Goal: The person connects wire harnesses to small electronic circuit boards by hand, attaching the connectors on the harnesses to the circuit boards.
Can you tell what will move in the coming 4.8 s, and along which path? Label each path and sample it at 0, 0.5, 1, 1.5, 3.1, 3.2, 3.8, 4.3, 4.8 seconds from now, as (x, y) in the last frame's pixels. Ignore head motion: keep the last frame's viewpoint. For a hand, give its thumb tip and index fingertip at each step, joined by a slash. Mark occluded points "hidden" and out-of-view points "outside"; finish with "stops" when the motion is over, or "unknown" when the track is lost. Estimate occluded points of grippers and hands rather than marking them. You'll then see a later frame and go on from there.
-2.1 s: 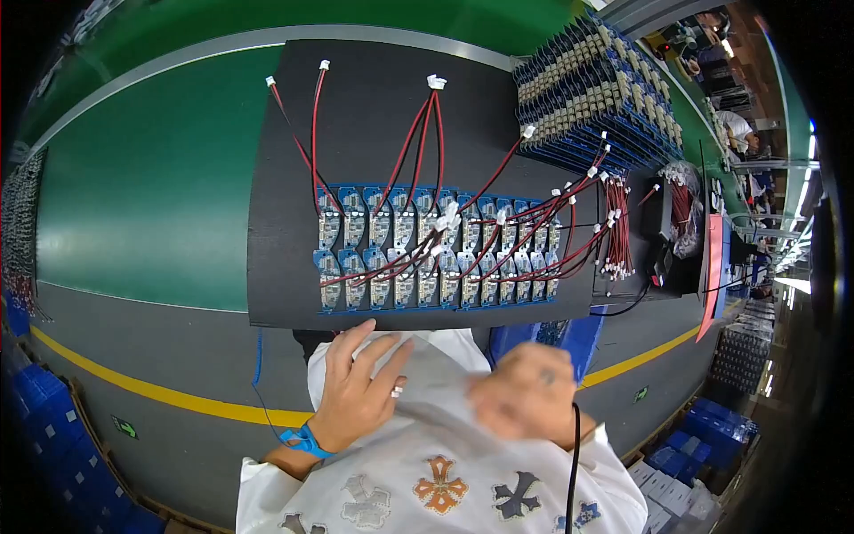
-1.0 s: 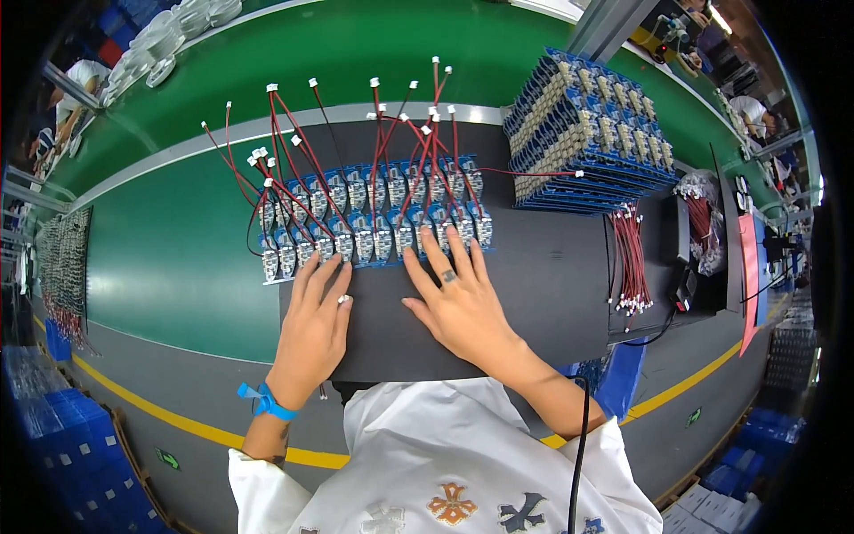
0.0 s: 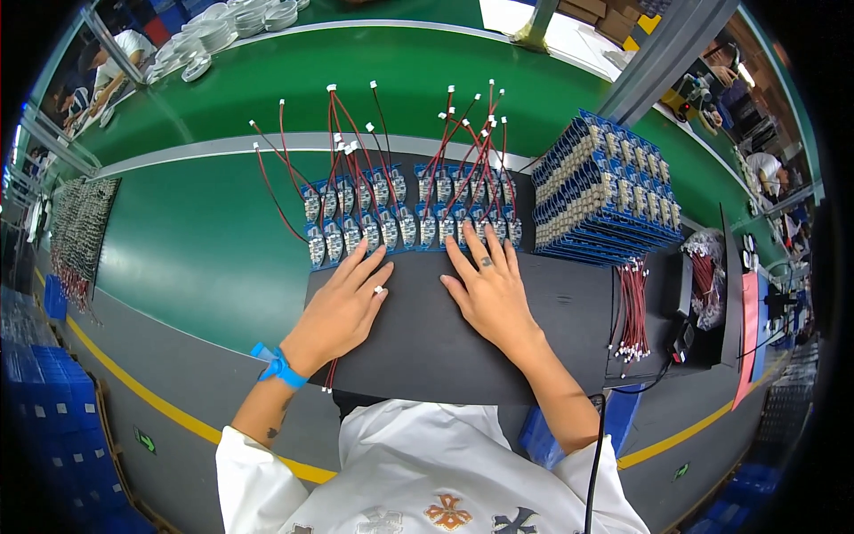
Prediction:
blue circuit board panel with wires: (358, 218) (364, 209) (376, 189) stops
blue circuit board panel: hidden hidden hidden hidden (430, 352) (432, 354) (424, 342) (402, 338) (401, 338)
blue circuit board panel: hidden hidden hidden hidden (437, 345) (441, 345) (529, 344) (510, 349) (511, 343)
few red and black wire harnesses: (331, 371) (324, 376) (376, 422) (430, 410) (437, 470) (438, 470) (429, 425) (405, 424) (386, 438)
left hand: (382, 295)/(388, 268) (344, 310)/(361, 289) (379, 397)/(415, 384) (446, 410)/(461, 424) (451, 475)/(461, 478) (452, 477)/(463, 478) (428, 415)/(439, 401) (409, 413)/(420, 400) (403, 424)/(419, 415)
right hand: (448, 282)/(450, 245) (383, 285)/(386, 244) (407, 280)/(420, 238) (623, 230)/(667, 166) (468, 401)/(462, 373) (473, 398)/(468, 372) (527, 405)/(533, 377) (509, 404)/(514, 385) (570, 360)/(588, 340)

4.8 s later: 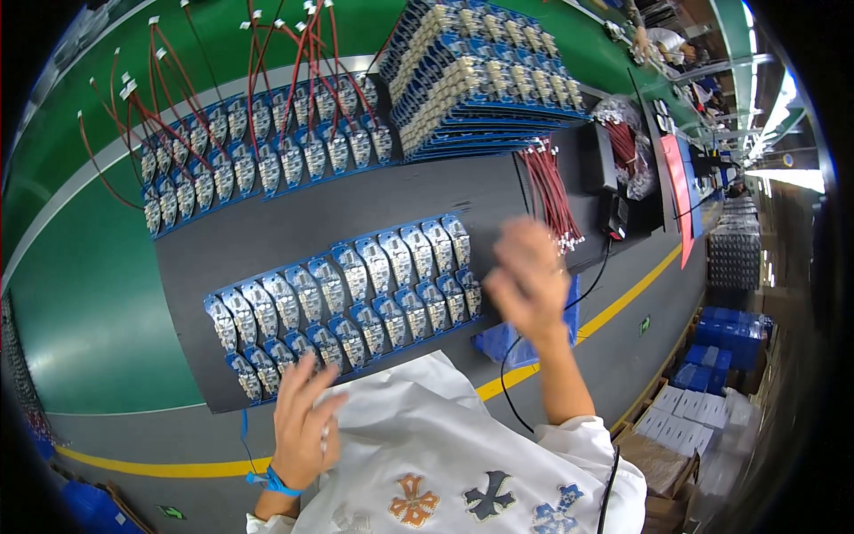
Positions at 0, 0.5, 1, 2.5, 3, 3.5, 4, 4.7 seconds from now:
few red and black wire harnesses: (324, 441) (341, 442) (339, 410) (351, 382) hidden hidden hidden hidden
bundle of red and black wire harnesses: (552, 194) (553, 197) (579, 178) (511, 289) (247, 503) (255, 499) (265, 492) (397, 388)
left hand: (334, 416)/(344, 401) (366, 428)/(388, 423) (363, 404)/(390, 406) (417, 400)/(408, 359) (192, 533)/(263, 517) (186, 520)/(277, 514) (248, 513)/(333, 492) (421, 362)/(453, 363)
right hand: (492, 277)/(506, 249) (544, 191)/(559, 185) (575, 186)/(576, 192) (508, 327)/(498, 308) (352, 377)/(314, 361) (388, 327)/(306, 347) (342, 355)/(296, 378) (476, 320)/(473, 315)

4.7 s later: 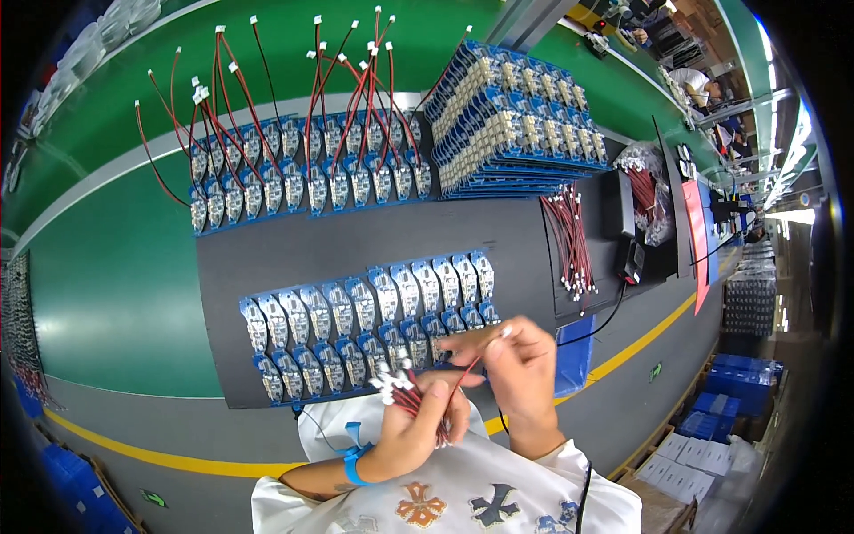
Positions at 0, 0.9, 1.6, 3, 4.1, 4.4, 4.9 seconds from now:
bundle of red and black wire harnesses: (412, 402) (399, 373) (417, 388) (397, 395) (403, 386) (405, 383) (410, 391)
red and black wire harness: (474, 366) (455, 360) (485, 280) (516, 258) stops
red and black wire harness: hidden hidden hidden (451, 372) (469, 282) (467, 278) (500, 265)
left hand: (438, 379)/(467, 384) (448, 365)/(456, 364) (450, 383)/(465, 384) (424, 378)/(460, 381) (442, 377)/(451, 377) (443, 377)/(452, 377) (438, 378)/(461, 389)
right hand: (492, 345)/(489, 341) (481, 361)/(480, 356) (500, 278)/(500, 273) (481, 350)/(475, 345) (488, 281)/(483, 274) (488, 280)/(481, 273) (458, 335)/(450, 325)

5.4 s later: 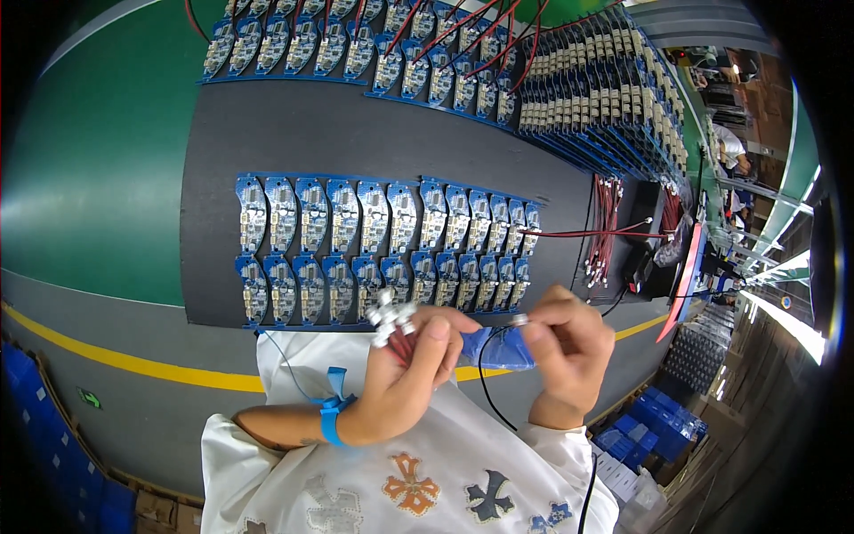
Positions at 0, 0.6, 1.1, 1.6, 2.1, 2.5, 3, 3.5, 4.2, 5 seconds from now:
bundle of red and black wire harnesses: (402, 342) (410, 326) (419, 333) (431, 337) (437, 344) (440, 350) (412, 344) (404, 332) (412, 330) (418, 332)
red and black wire harness: (504, 330) (512, 274) (506, 224) (501, 223) (503, 225) (563, 234) (563, 234) hidden hidden hidden
red and black wire harness: hidden hidden hidden hidden hidden (463, 336) (478, 331) (504, 239) (489, 223) (483, 225)
left hand: (441, 325)/(470, 324) (464, 324)/(469, 325) (465, 324)/(474, 334) (477, 332)/(482, 341) (479, 341)/(484, 347) (482, 357)/(486, 365) (460, 334)/(468, 331) stops
right hand: (535, 324)/(539, 321) (520, 294)/(525, 282) (523, 237)/(521, 229) (526, 249)/(523, 240) (521, 241)/(518, 225) (467, 338)/(468, 327) (490, 336)/(498, 321) (515, 259)/(518, 249) (507, 235)/(507, 225) (502, 235)/(503, 229)

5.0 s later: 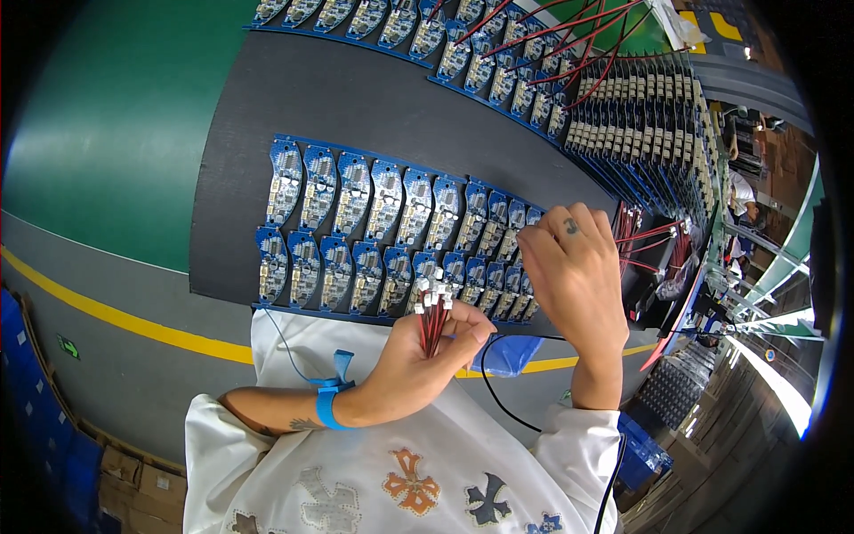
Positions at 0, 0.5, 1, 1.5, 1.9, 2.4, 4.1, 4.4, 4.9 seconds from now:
bundle of red and black wire harnesses: (439, 332) (443, 334) (454, 350) (412, 327) (421, 325) (415, 323) (438, 345) (429, 337) (407, 320)
red and black wire harness: (520, 235) (519, 230) (601, 264) stops
red and black wire harness: hidden hidden hidden (542, 360) (495, 327) (524, 245) (584, 268) stops
right hand: (535, 247)/(538, 242) (539, 247)/(538, 243) (479, 336)/(484, 316) (612, 318)/(588, 308) (493, 332)/(496, 316) (535, 263)/(537, 251) (463, 344)/(468, 324) (491, 332)/(495, 322) (483, 332)/(486, 313)

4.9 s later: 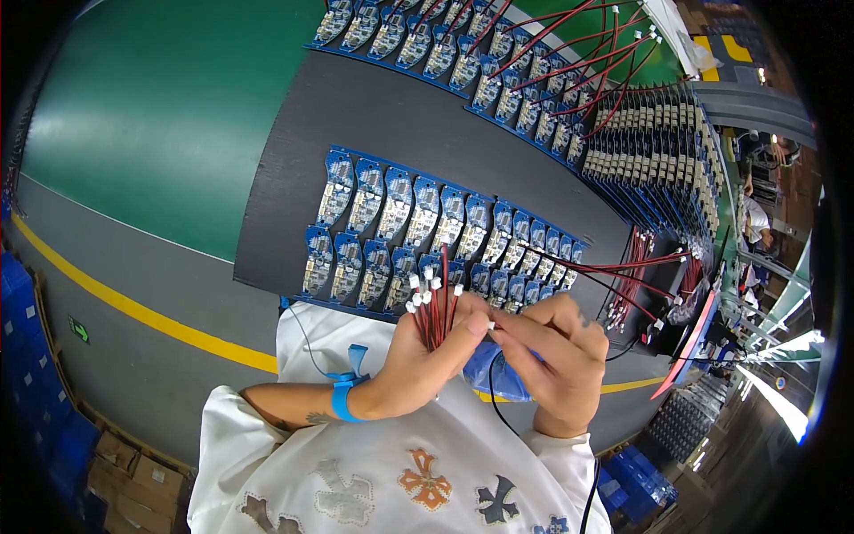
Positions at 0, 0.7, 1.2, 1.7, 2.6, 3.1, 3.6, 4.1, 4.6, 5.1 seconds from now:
bundle of red and black wire harnesses: (435, 320) (421, 313) (432, 319) (440, 318) (416, 312) (404, 315) (416, 318) (418, 315) (423, 319) (442, 353)
red and black wire harness: (496, 327) (527, 284) (507, 237) (504, 233) (583, 262) (583, 262) hidden hidden hidden hidden
red and black wire harness: hidden hidden hidden hidden (504, 319) (469, 300) (480, 233) (478, 235) (467, 231) (550, 266)
left hand: (476, 314)/(490, 319) (466, 303)/(479, 318) (474, 316)/(485, 339) (480, 313)/(491, 334) (444, 301)/(471, 321) (454, 306)/(460, 314) (460, 315)/(466, 331) (463, 312)/(472, 328) (469, 312)/(477, 330) (480, 358)/(492, 367)
right hand: (503, 336)/(507, 316) (536, 293)/(543, 287) (523, 254)/(526, 249) (521, 258)/(518, 242) (506, 330)/(516, 307) (504, 319)/(496, 293) (501, 246)/(499, 236) (503, 252)/(505, 245) (495, 258)/(493, 248) (460, 302)/(467, 293)

